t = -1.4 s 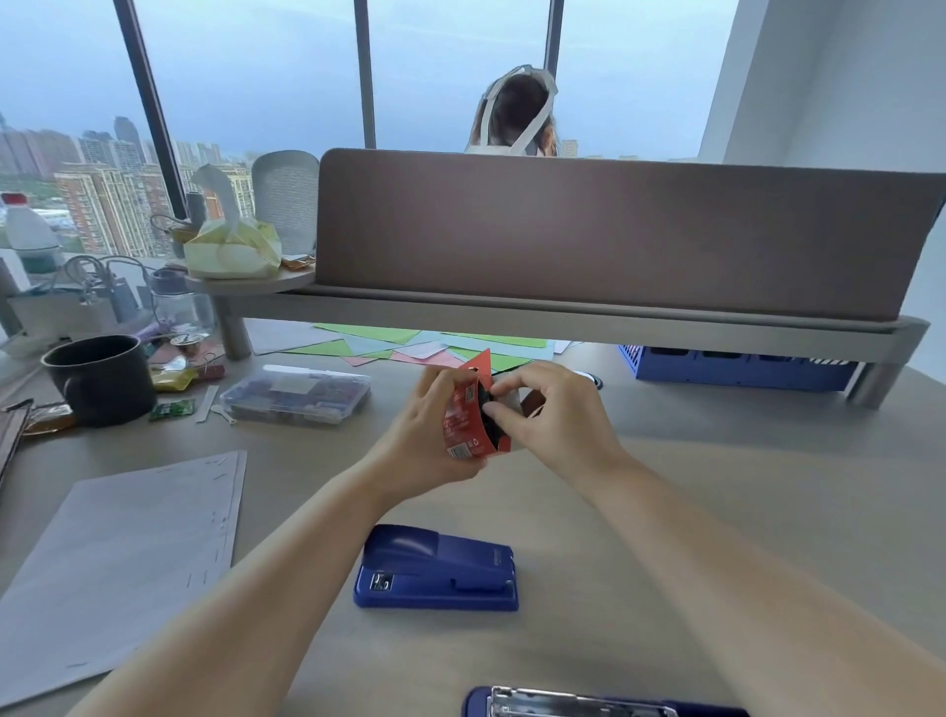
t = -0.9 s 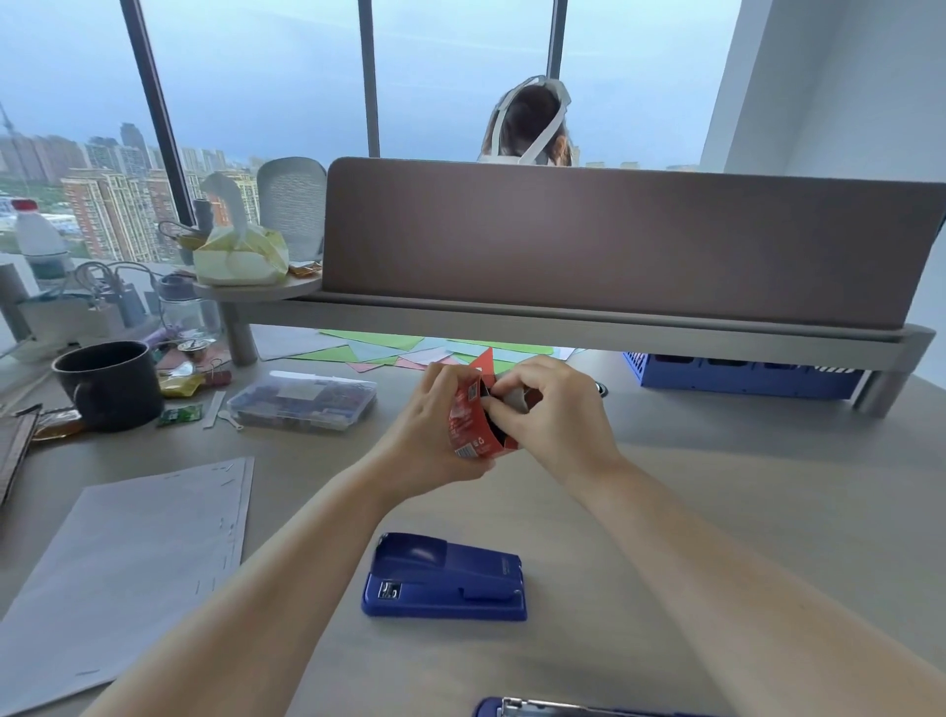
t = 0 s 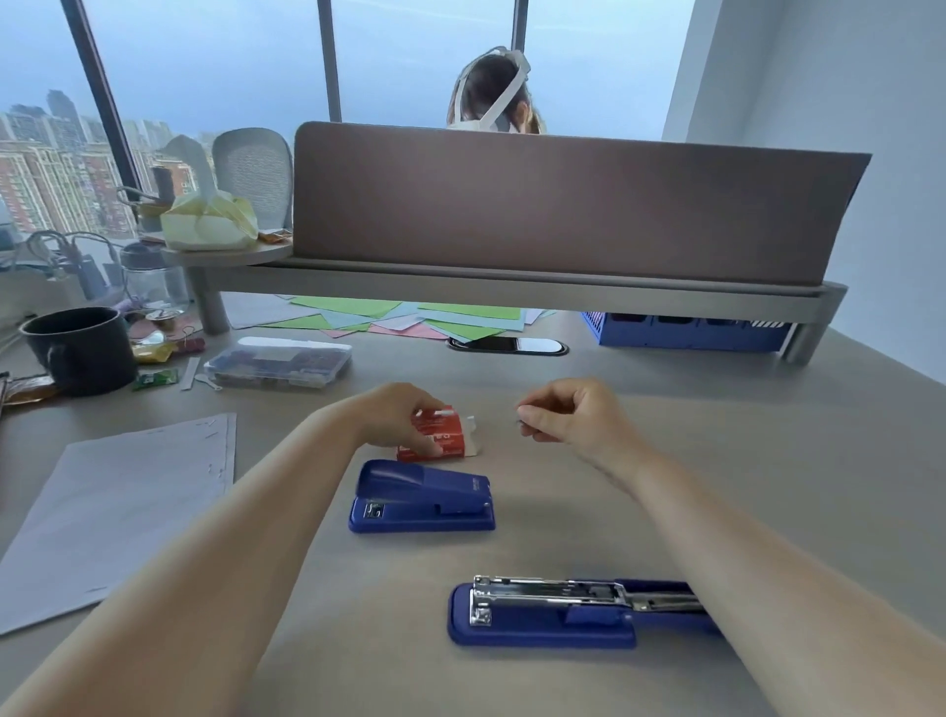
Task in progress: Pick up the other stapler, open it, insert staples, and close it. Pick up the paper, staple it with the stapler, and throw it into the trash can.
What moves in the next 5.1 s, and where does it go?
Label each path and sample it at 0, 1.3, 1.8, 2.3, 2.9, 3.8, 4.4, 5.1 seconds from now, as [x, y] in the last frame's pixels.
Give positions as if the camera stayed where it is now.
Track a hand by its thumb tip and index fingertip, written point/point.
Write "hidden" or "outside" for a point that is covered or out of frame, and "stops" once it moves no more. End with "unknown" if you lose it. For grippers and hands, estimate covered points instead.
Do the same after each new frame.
small strip of staples: [522, 421] [512, 580] [510, 585] hidden hidden hidden hidden hidden
blue stapler: [547, 614] [533, 573] [530, 577] [528, 578] [525, 576] [529, 561] [532, 548] [511, 563]
left hand: [446, 449]/[446, 404] [497, 608]/[480, 584] [498, 611]/[483, 588] [495, 616]/[486, 587] [495, 614]/[484, 591] [487, 589]/[482, 576] [487, 603]/[477, 575] [376, 593]/[351, 578]
right hand: [520, 414]/[518, 414] [521, 580]/[510, 569] [523, 587]/[509, 578] [557, 598]/[512, 537] [548, 590]/[507, 545] [673, 630]/[709, 570] [531, 546]/[537, 528] [450, 627]/[470, 578]

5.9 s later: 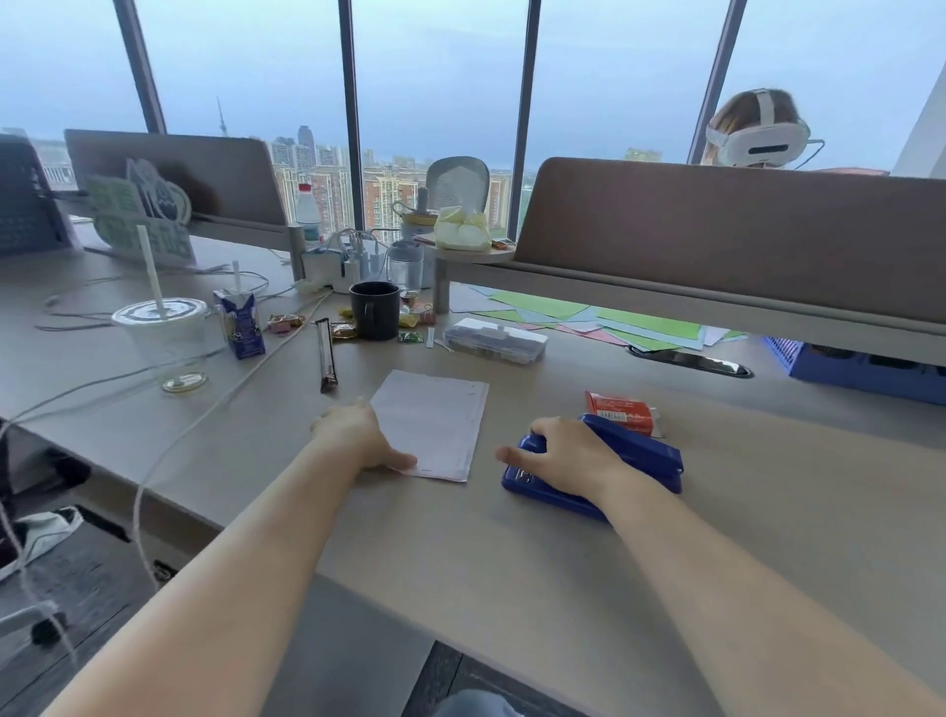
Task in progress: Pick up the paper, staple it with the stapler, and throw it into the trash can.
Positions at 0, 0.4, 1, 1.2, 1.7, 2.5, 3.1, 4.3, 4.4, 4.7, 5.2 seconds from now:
blue stapler: [562, 479] [541, 471] [529, 471] [528, 471] [528, 471] [526, 473] [519, 476] [513, 466] stops
white paper sheets: [427, 421] [438, 430] [431, 412] [428, 430] [425, 438] [422, 442] [424, 445] [413, 365] [429, 367] [502, 379] [699, 382]
left hand: [414, 459]/[357, 421] [389, 445]/[373, 429] [371, 428]/[354, 409] [378, 436]/[356, 414] [379, 439]/[356, 417] [372, 431]/[358, 406] [377, 430]/[390, 420] [343, 395]/[351, 377] [361, 396]/[370, 378] [422, 344]/[449, 349] [623, 339]/[622, 360]
right hand: [494, 447]/[534, 462] [496, 402]/[497, 433] [497, 402]/[503, 427] [490, 402]/[495, 425] [480, 401]/[486, 417] [498, 420]/[492, 397] [496, 421]/[486, 401] [470, 417]/[459, 396] [484, 414]/[472, 409] [562, 397]/[557, 399] [743, 390]/[768, 430]

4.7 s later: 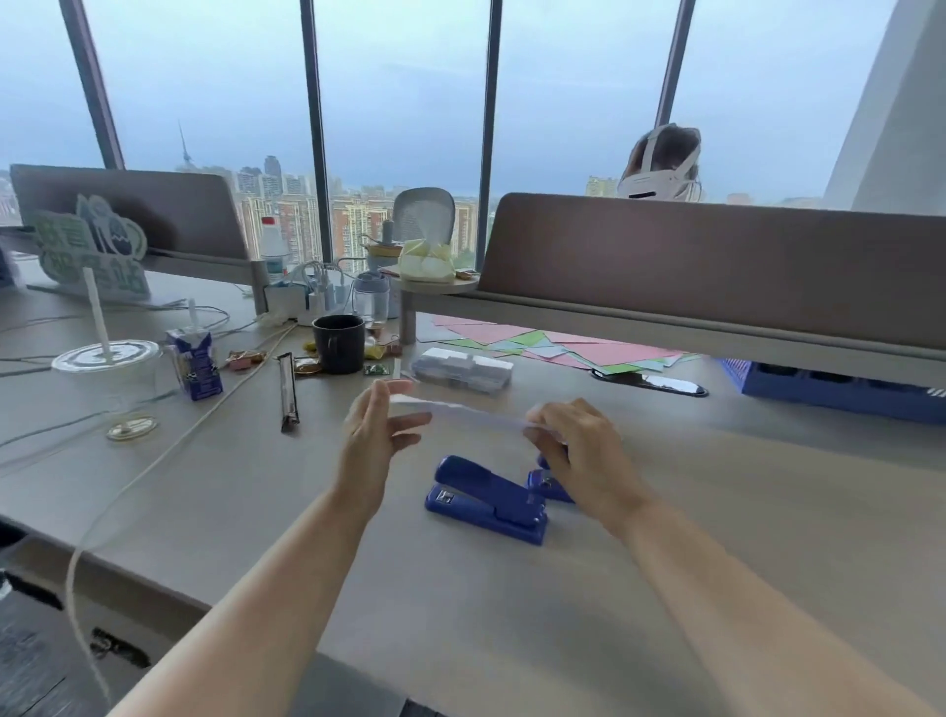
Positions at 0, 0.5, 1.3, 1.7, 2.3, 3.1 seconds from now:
white paper sheets: [466, 415] [645, 412] [823, 492] outside outside hidden
left hand: [386, 382]/[414, 386] [582, 370]/[582, 391] [733, 399]/[712, 387] [872, 492]/[884, 508] outside unknown
right hand: [526, 430]/[523, 431] [696, 417]/[722, 455] [912, 452]/[915, 474] outside unknown

